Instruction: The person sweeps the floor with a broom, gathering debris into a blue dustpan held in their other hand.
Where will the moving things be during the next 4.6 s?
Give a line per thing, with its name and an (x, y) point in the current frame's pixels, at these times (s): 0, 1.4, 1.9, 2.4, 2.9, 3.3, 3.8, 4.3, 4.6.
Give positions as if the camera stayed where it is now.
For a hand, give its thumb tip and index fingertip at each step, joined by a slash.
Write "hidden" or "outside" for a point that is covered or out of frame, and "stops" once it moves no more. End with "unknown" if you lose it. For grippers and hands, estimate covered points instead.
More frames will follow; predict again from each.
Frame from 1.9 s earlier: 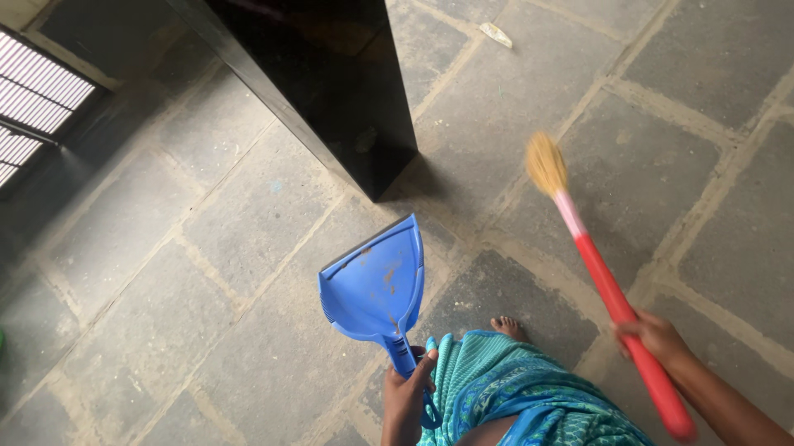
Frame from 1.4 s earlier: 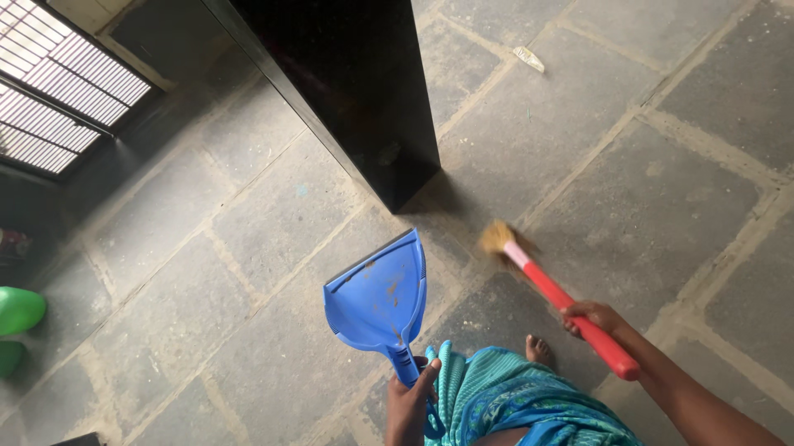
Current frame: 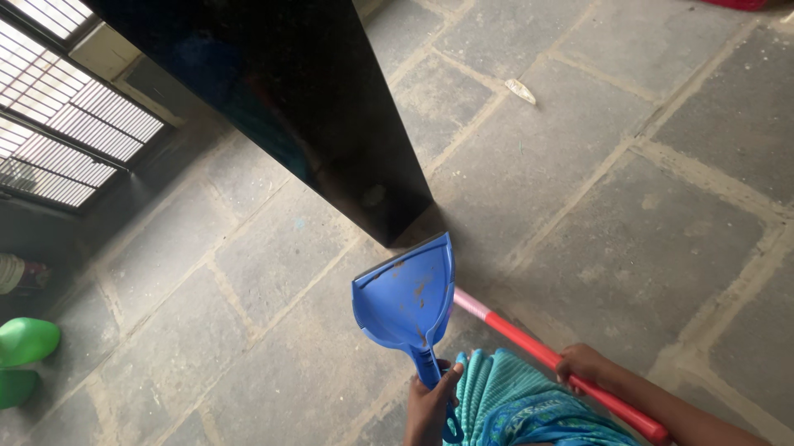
blue plastic dustpan: (408, 305) (422, 250) (461, 233) (465, 226) (471, 229) (475, 226) (474, 230) (476, 216) (470, 213)
grass broom with red handle: (517, 337) (560, 222) (594, 247) (594, 260) (619, 202) (590, 249) (610, 238) (635, 237) (627, 247)
left hand: (459, 366)/(451, 367) (479, 294)/(472, 302) (519, 286)/(507, 292) (523, 275)/(513, 283) (529, 278)/(516, 285) (532, 277)/(521, 285) (531, 282)/(520, 289) (530, 273)/(516, 279) (522, 272)/(509, 277)
right hand: (556, 373)/(558, 371) (588, 273)/(584, 250) (622, 277)/(609, 263) (643, 302)/(626, 272) (641, 245)/(637, 226) (631, 290)/(622, 263) (651, 288)/(638, 256) (655, 277)/(647, 257) (671, 307)/(667, 274)

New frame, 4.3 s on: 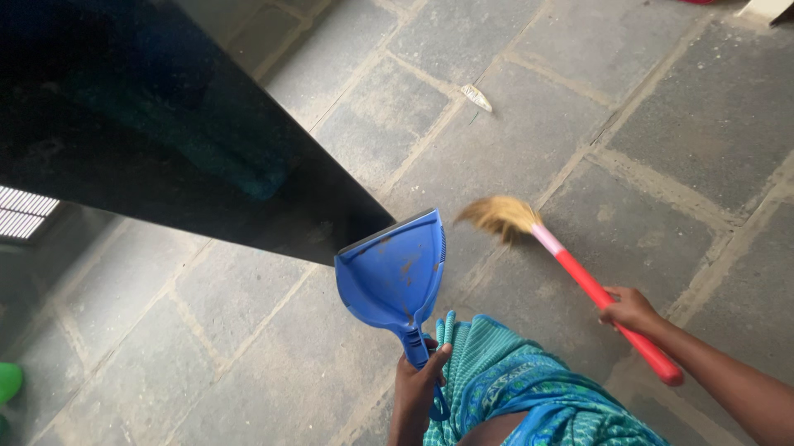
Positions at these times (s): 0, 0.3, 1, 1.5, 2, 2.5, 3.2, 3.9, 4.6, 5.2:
blue plastic dustpan: (396, 284) (389, 281) (384, 247) (341, 264) (349, 261) (341, 267) (345, 259) (342, 255) (348, 258) (337, 257)
grass broom with red handle: (579, 274) (571, 286) (651, 364) (549, 351) (573, 308) (527, 366) (592, 386) (519, 270) (494, 354) (541, 307)
left hand: (448, 348)/(439, 349) (440, 347)/(432, 347) (413, 326)/(406, 321) (366, 341)/(361, 336) (370, 343)/(364, 335) (362, 346)/(357, 341) (364, 339)/(359, 333) (357, 334)/(352, 328) (366, 334)/(361, 328) (359, 331)/(354, 325)
right hand: (598, 319)/(592, 294) (612, 353)/(610, 313) (630, 437)/(660, 408) (532, 372)/(532, 376) (574, 360)/(571, 360) (516, 386)/(519, 392) (584, 428)/(581, 430) (529, 294)/(516, 296) (498, 385)/(499, 395) (552, 369)/(546, 368)

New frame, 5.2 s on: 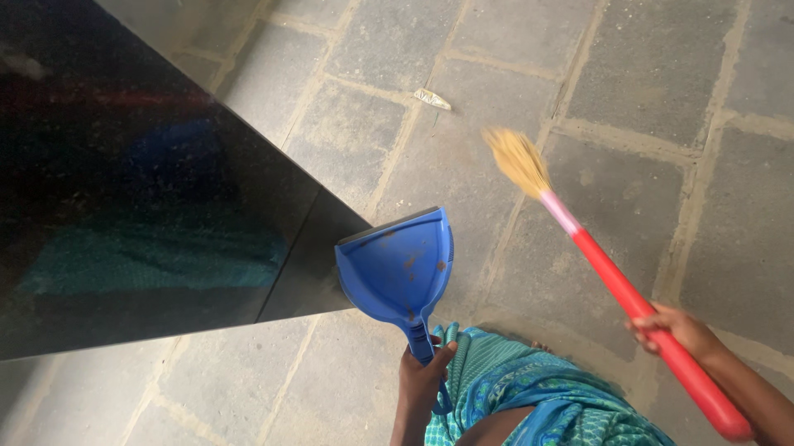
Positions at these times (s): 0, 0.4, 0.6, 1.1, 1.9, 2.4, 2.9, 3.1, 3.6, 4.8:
blue plastic dustpan: (399, 279) (413, 271) (418, 267) (438, 239) (485, 231) (500, 226) (499, 202) (495, 191) (496, 152) (490, 130)
grass broom with red handle: (602, 265) (562, 302) (547, 259) (576, 307) (756, 297) (621, 221) (793, 289) (684, 277) (646, 212) (616, 251)
left hand: (453, 345)/(439, 343) (466, 337)/(453, 335) (471, 332)/(456, 330) (491, 307)/(473, 305) (533, 308)/(514, 304) (546, 306)/(527, 300) (541, 280)/(521, 276) (533, 266)/(514, 263) (528, 226)/(511, 225) (522, 199)/(506, 200)
right hand: (638, 320)/(629, 321) (586, 325)/(589, 333) (574, 288)/(569, 293) (620, 328)/(614, 329) (732, 332)/(736, 328) (638, 268)/(632, 251) (761, 318)/(766, 313) (671, 314)/(672, 302) (663, 269)/(663, 249) (624, 287)/(617, 279)

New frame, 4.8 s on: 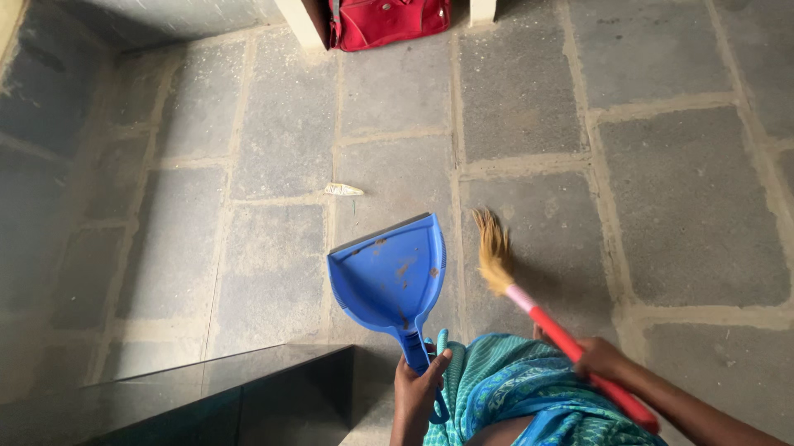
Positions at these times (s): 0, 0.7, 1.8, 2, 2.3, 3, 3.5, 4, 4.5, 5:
blue plastic dustpan: (392, 287) (418, 265) (439, 247) (418, 240) (402, 232) (410, 207) (403, 198) (395, 204) (419, 184) (407, 206)
grass broom with red handle: (555, 332) (659, 270) (678, 287) (600, 286) (498, 262) (570, 304) (577, 234) (579, 234) (532, 200) (618, 174)
left hand: (448, 353)/(434, 351) (476, 332)/(460, 330) (491, 315)/(476, 313) (470, 303)/(456, 304) (451, 294)/(437, 294) (454, 270)/(440, 270) (445, 263)/(432, 263) (446, 261)/(434, 264) (474, 240)/(459, 243) (467, 257)/(452, 263)
right hand: (577, 369)/(568, 359) (662, 320)/(669, 300) (678, 328)/(680, 318) (614, 331)/(615, 312) (521, 300)/(515, 295) (598, 341)/(594, 330) (607, 286)/(606, 268) (580, 268)/(579, 261) (567, 237)/(559, 220) (618, 204)/(622, 196)

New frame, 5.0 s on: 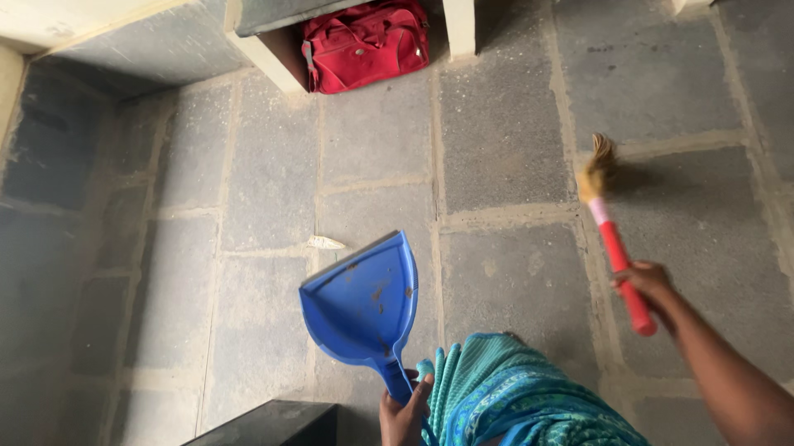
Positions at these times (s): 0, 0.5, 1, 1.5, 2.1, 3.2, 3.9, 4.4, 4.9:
blue plastic dustpan: (366, 315) (366, 317) (360, 306) (326, 303) (314, 280) (391, 276) (459, 250) (491, 188) (457, 166)
grass broom with red handle: (615, 248) (487, 272) (632, 286) (469, 286) (509, 277) (543, 200) (623, 156) (662, 94) (590, 110)
left hand: (429, 379)/(417, 377) (429, 378)/(417, 378) (420, 369)/(412, 367) (381, 360)/(374, 359) (374, 320)/(366, 324) (475, 291)/(465, 300) (545, 250)/(533, 262) (583, 191)/(568, 204) (535, 166)/(526, 179)
right hand: (615, 284)/(622, 271) (521, 310)/(512, 285) (641, 333)/(640, 312) (499, 318)/(492, 298) (528, 300)/(526, 294) (566, 223)/(566, 224) (650, 169)/(648, 172) (719, 112)/(697, 110) (630, 116)/(617, 121)

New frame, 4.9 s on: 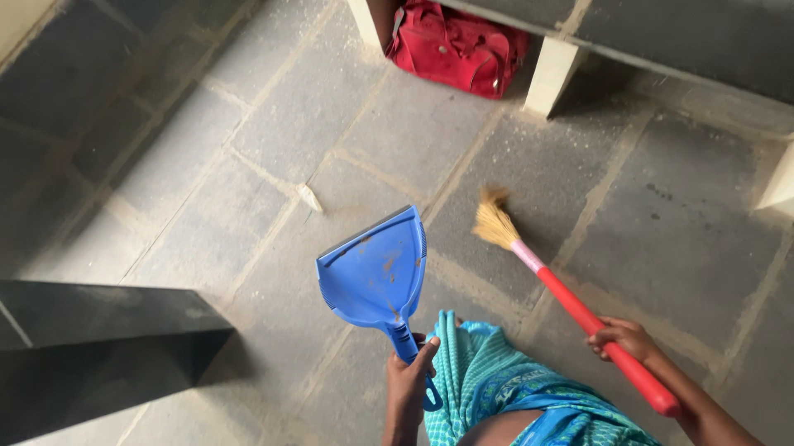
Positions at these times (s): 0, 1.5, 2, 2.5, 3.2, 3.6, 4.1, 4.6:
blue plastic dustpan: (378, 284) (390, 260) (361, 261) (343, 258) (341, 260) (341, 262) (335, 265) (332, 276)
grass broom with red handle: (566, 297) (559, 164) (516, 217) (565, 207) (502, 203) (557, 256) (497, 215) (543, 275)
left hand: (436, 342)/(428, 340) (457, 292)/(447, 298) (422, 297)/(417, 302) (402, 296)/(397, 300) (402, 296)/(396, 301) (403, 295)/(399, 300) (398, 297)/(394, 302) (397, 300)/(395, 305)
right hand: (589, 336)/(581, 326) (579, 193)/(578, 181) (526, 247)/(526, 243) (573, 240)/(573, 239) (528, 238)/(525, 224) (568, 284)/(569, 284) (527, 243)/(521, 238) (565, 297)/(565, 295)

